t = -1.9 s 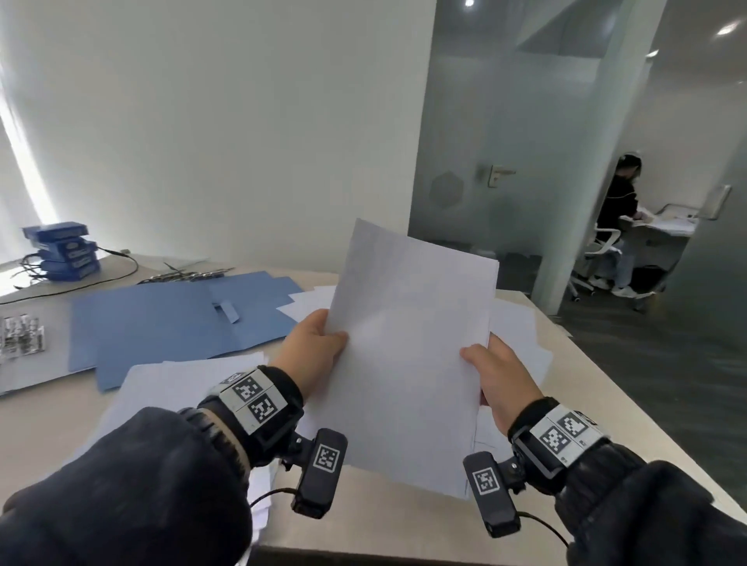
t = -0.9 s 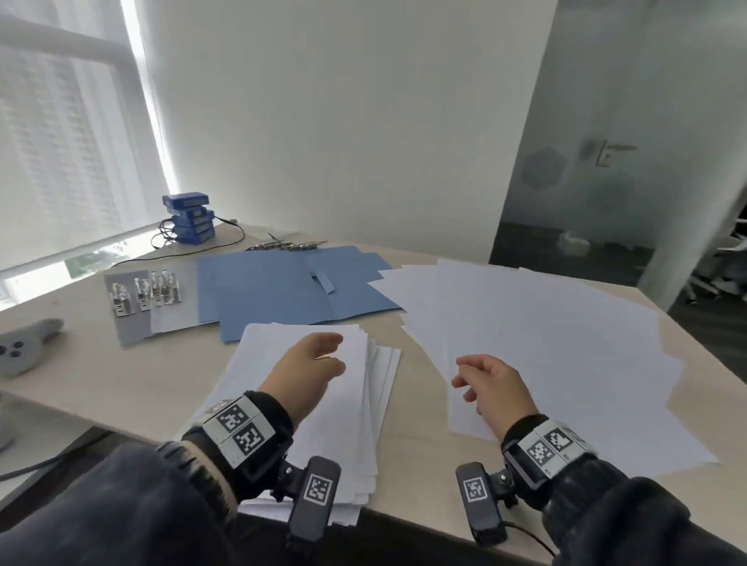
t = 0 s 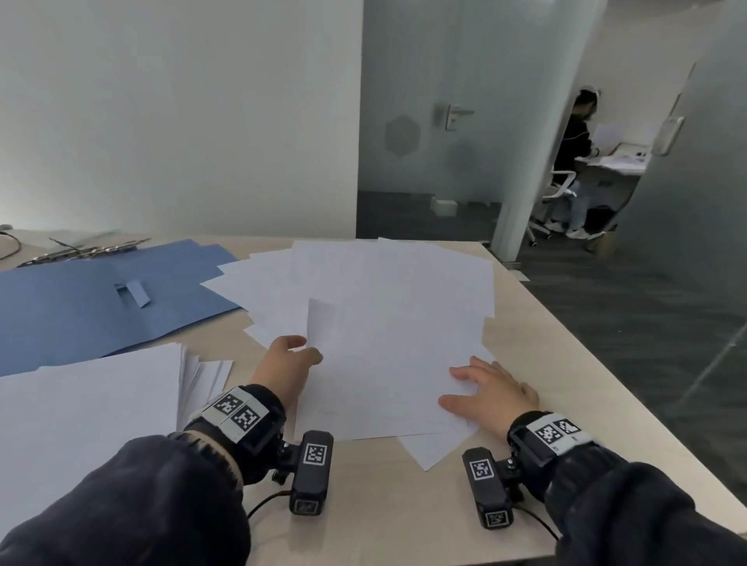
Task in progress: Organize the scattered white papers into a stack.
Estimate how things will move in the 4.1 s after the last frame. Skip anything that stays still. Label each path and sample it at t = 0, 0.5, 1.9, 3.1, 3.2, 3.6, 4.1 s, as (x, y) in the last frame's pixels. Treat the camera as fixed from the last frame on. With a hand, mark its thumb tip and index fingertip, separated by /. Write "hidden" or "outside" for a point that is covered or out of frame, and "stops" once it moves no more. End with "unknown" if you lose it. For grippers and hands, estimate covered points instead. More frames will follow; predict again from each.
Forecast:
sheaf of white papers: (385, 373) (383, 378) (349, 380) (431, 351) (430, 352) (396, 378) (374, 382)
left hand: (320, 355)/(307, 342) (327, 361)/(322, 362) (305, 373)/(310, 361) (326, 382)/(328, 349) (334, 391)/(340, 358) (340, 395)/(337, 351) (357, 397)/(337, 344)
right hand: (439, 397)/(449, 367) (442, 407)/(438, 377) (419, 365)/(420, 366) (489, 360)/(491, 359) (489, 360)/(488, 358) (460, 371)/(460, 367) (422, 347)/(432, 351)

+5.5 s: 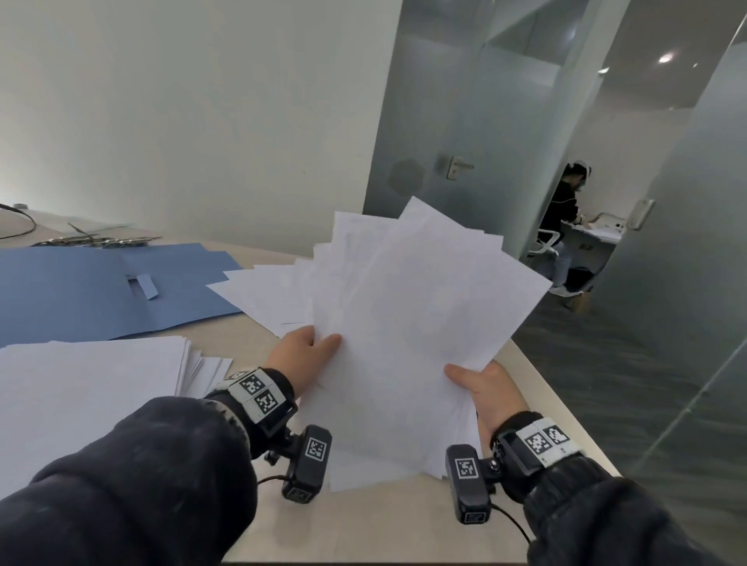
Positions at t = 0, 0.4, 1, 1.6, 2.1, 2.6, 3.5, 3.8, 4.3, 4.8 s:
sheaf of white papers: (409, 344) (414, 307) (409, 321) (406, 344) (410, 340) (407, 350) (121, 430) (123, 396) stops
left hand: (338, 331)/(330, 347) (334, 337)/(353, 313) (356, 337)/(353, 313) (366, 331)/(356, 285) (362, 362)/(362, 330) (350, 349)/(357, 334) outside (72, 383)/(96, 355) (319, 381)/(331, 367) (350, 338)/(364, 330)
right hand: (445, 370)/(440, 362) (461, 330)/(462, 324) (446, 356)/(444, 347) (451, 342)/(448, 327) (441, 377)/(438, 366) (443, 363)/(450, 342) (163, 418)/(171, 406) (283, 389)/(280, 398) (440, 393)/(434, 389) (432, 355)/(428, 351)

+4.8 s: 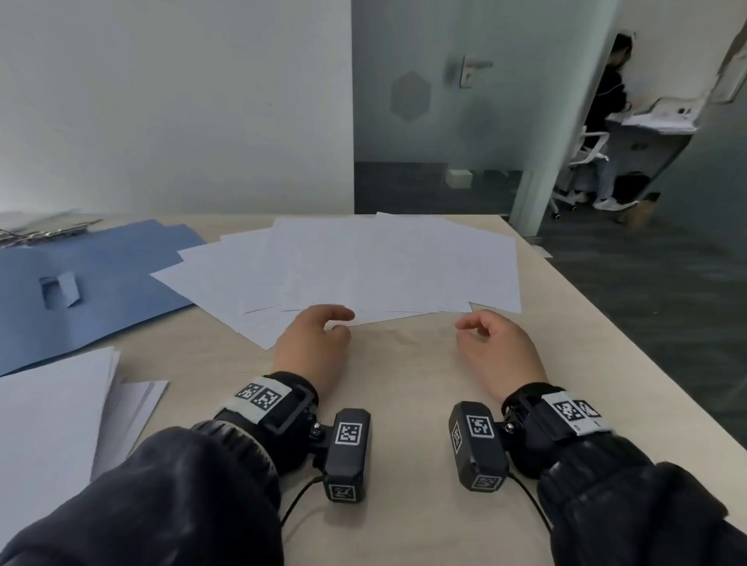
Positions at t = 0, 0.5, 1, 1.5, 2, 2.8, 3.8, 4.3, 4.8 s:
sheaf of white papers: (391, 268) (394, 267) (384, 268) (384, 272) (378, 270) (369, 292) (380, 313) (380, 320) (395, 320)
left hand: (336, 325)/(355, 311) (346, 314)/(331, 288) (343, 305)/(328, 282) (347, 308)/(336, 285) (347, 282)/(330, 260) (324, 293)/(297, 266) (329, 305)/(332, 278) (319, 283)/(320, 263) (333, 301)/(326, 269)
right hand: (462, 332)/(455, 328) (444, 311)/(443, 287) (427, 308)/(412, 302) (430, 312)/(426, 290) (422, 311)/(411, 297) (434, 297)/(422, 300) (444, 302)/(442, 290) (420, 318)/(433, 281) (393, 366)/(380, 305)

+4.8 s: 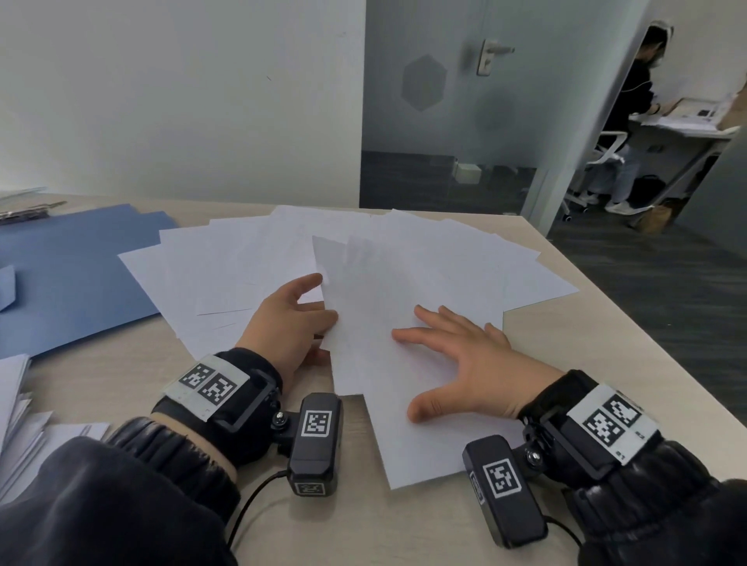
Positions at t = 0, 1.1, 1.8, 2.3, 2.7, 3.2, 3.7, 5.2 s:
sheaf of white papers: (409, 350) (398, 323) (416, 244) (430, 196) (439, 204) (440, 214) (435, 308) (79, 461)
left hand: (330, 318)/(324, 278) (350, 304)/(359, 313) (348, 315)/(347, 273) (328, 312)/(346, 254) (337, 323)/(338, 259) (350, 313)/(343, 267) (338, 322)/(349, 307) outside
right hand: (406, 418)/(389, 329) (391, 360)/(385, 372) (484, 298)/(481, 283) (519, 274)/(518, 282) (527, 286)/(535, 267) (524, 288)/(526, 265) (501, 320)/(502, 336) outside

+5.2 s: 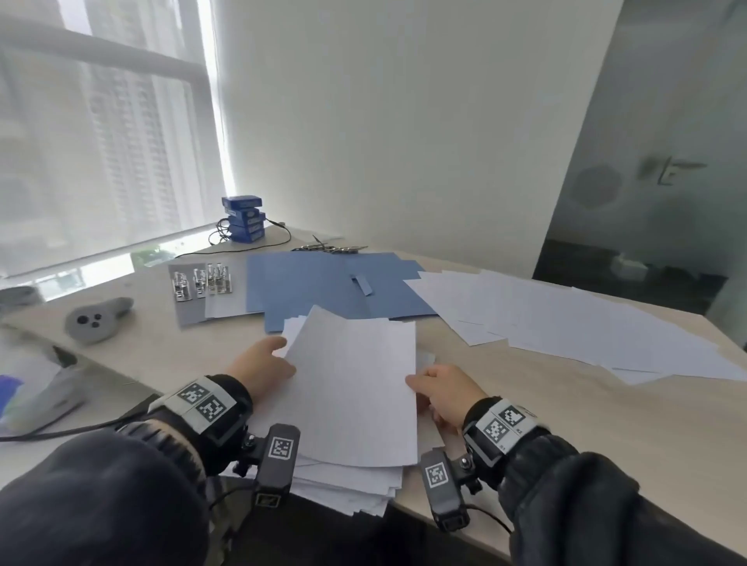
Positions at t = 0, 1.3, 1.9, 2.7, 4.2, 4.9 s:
sheaf of white papers: (348, 391) (332, 340) stops
loose bunch of white papers: (601, 329) (601, 329) (605, 339) (648, 403) (678, 406) (679, 415)
fanned white paper sheets: (479, 303) (479, 303) (471, 312) (471, 344) (453, 332) (453, 332)
left hand: (288, 372)/(289, 344) (520, 328)/(518, 315) (535, 372)/(521, 348) (561, 407)/(542, 391) (583, 372)/(570, 363) (601, 388)/(557, 361)
right hand: (409, 378)/(418, 393) (621, 356)/(617, 346) (633, 393)/(621, 377) (708, 468)/(738, 453) (727, 438)/(737, 421) (735, 442)/outside

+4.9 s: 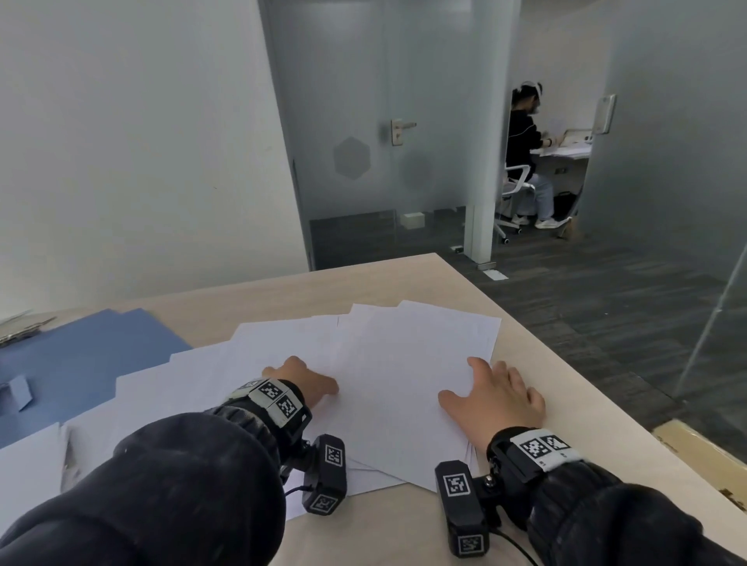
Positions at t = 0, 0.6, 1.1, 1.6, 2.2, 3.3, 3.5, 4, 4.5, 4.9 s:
loose bunch of white papers: (397, 391) (389, 399) (371, 404) (375, 413) (378, 435) (328, 426) (324, 445) (356, 440) (371, 427) (351, 435)
left hand: (342, 389)/(304, 373) (311, 375)/(276, 351) (285, 371)/(281, 360) (311, 427)/(311, 431) (300, 475)/(317, 448) (233, 459)/(243, 445) (235, 479)/(240, 455) (233, 472)/(241, 452) (234, 486)/(231, 444) (260, 489)/(251, 495)
right hand: (447, 389)/(470, 355) (450, 386)/(457, 359) (444, 383)/(456, 360) (441, 410)/(452, 374) (431, 450)/(443, 410) (443, 418)/(451, 433) (427, 429)/(438, 439) (450, 435)/(457, 430) (473, 416)/(484, 407) (455, 403)/(460, 405)

